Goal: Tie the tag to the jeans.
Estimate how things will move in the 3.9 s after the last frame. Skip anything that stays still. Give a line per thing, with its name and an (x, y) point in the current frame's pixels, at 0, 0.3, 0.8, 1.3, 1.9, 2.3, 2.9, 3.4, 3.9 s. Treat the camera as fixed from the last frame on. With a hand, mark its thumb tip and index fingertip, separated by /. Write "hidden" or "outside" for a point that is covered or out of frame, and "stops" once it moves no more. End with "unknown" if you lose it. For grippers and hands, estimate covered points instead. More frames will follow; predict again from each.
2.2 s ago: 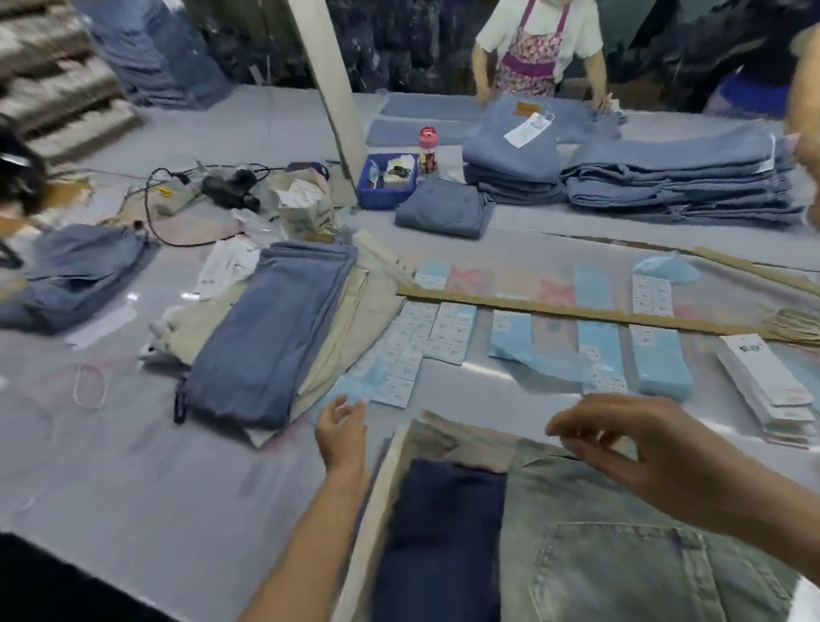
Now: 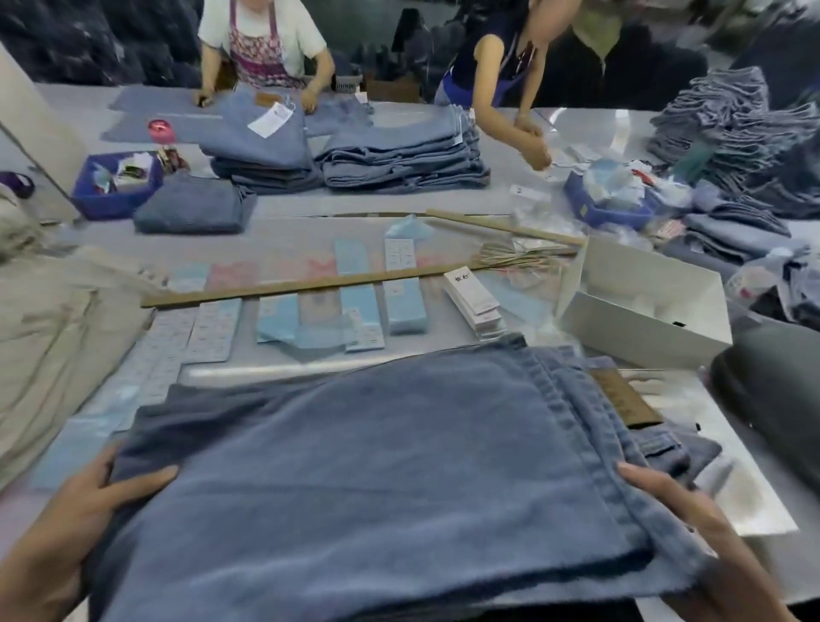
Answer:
folded blue jeans: (391, 481) (421, 475) (501, 481) (473, 481) (443, 467) (453, 460) (452, 449) (465, 465) (443, 499)
left hand: (180, 484)/(180, 452) (238, 462)/(210, 406) (525, 404)/(549, 341) (470, 433)/(487, 387) (481, 320)/(487, 321) (505, 308)/(501, 334) (460, 316)/(485, 323) (483, 350)/(474, 334) (565, 388)/(572, 387)

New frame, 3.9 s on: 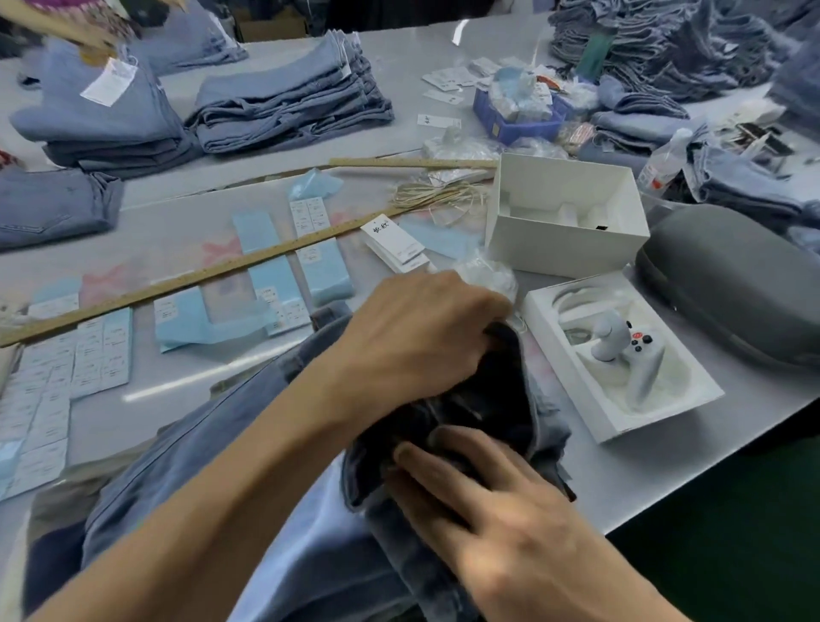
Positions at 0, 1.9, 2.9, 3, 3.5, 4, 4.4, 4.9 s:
folded blue jeans: (352, 494) (383, 421) stops
left hand: (478, 326)/(487, 322) (33, 403)/(31, 382) (3, 510)/outside (14, 509)/outside (5, 509)/outside (9, 513)/outside (11, 508)/outside (5, 508)/outside
right hand: (419, 498)/(393, 467) (94, 303)/(98, 307) outside outside outside outside outside outside

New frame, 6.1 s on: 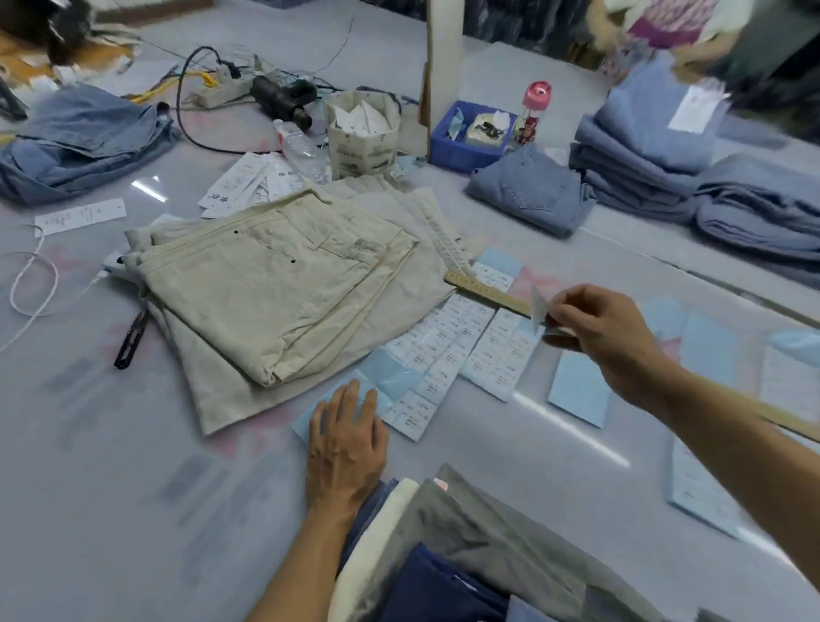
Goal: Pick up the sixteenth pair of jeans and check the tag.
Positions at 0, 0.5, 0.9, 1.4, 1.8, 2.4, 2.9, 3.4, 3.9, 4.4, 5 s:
left hand: (373, 422)/(367, 399) outside unknown

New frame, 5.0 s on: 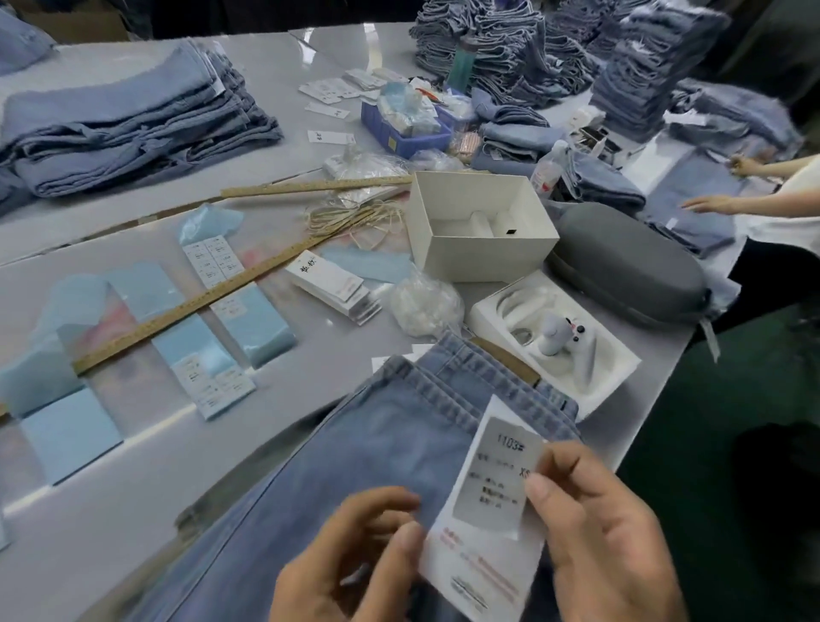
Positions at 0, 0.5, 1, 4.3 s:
small white size sticker: (497, 476) (474, 531) (466, 528) hidden
white brand hang tag: (487, 516) (451, 522) (463, 510) (429, 424)
left hand: (428, 524)/(432, 519) (425, 479)/(438, 480) (473, 494)/(466, 473) (383, 392)/(404, 372)
right hand: (482, 512)/(509, 499) (508, 535)/(514, 542) (481, 525)/(492, 511) (474, 360)/(473, 357)

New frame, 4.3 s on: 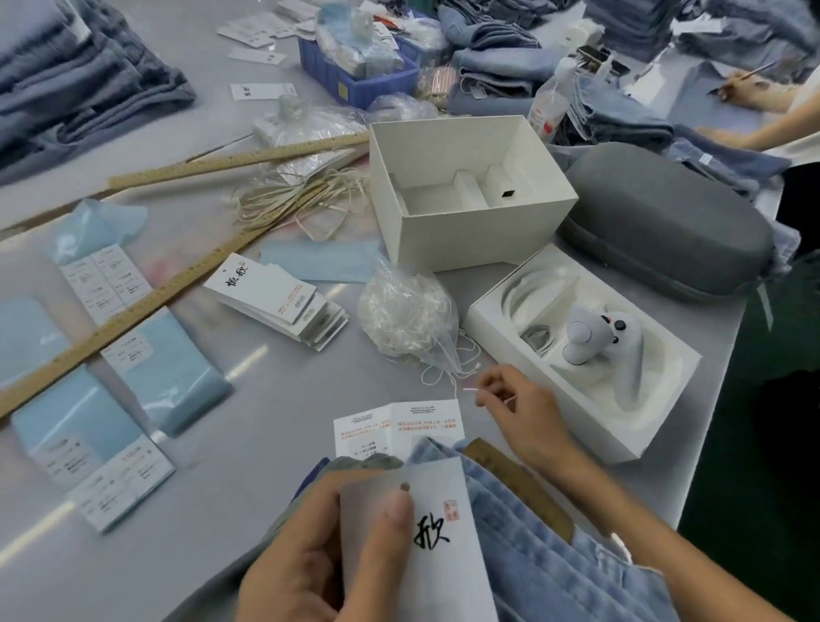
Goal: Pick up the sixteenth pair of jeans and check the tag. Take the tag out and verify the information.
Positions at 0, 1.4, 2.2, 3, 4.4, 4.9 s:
thin white tag string: (479, 390) (526, 606) hidden hidden hidden hidden
right hand: (479, 392)/(477, 389) outside unknown

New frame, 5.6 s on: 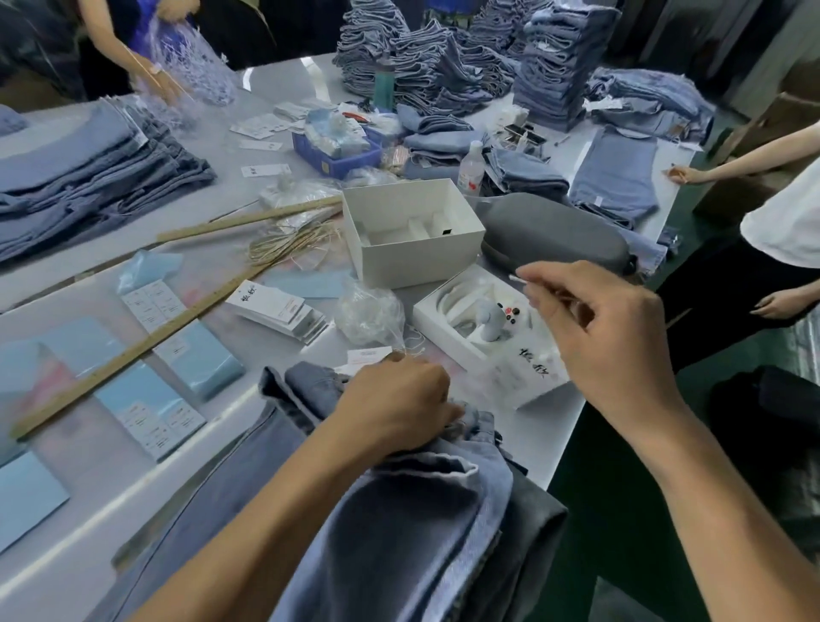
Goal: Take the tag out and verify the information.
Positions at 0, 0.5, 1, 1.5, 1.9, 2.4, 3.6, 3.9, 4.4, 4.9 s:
folded blue jeans: (378, 507) (362, 508) stops
white brand hang tag: (528, 369) hidden hidden hidden hidden hidden (462, 412) (472, 429) (506, 434) (490, 420)
thin white tag string: (521, 282) (454, 386) (453, 383) (450, 384) (450, 387) (444, 372) (418, 315) (426, 336) (468, 366) (487, 366)
left hand: (466, 408)/(431, 403) (455, 384)/(446, 397) (434, 388)/(447, 381) (443, 398)/(451, 396) (446, 394)/(446, 392) (427, 360)/(423, 362) (403, 275)/(403, 275) (424, 286)/(423, 287) (467, 327)/(475, 323) (484, 363)/(484, 343)
right hand: (539, 285)/(531, 271) (463, 390)/(458, 382) (456, 396)/(453, 390) (452, 386)/(455, 386) (451, 393)/(452, 392) (469, 384)/(467, 376) (473, 439)/(449, 419) (458, 401)/(465, 400) (481, 388)/(482, 386) (505, 375)/(495, 355)

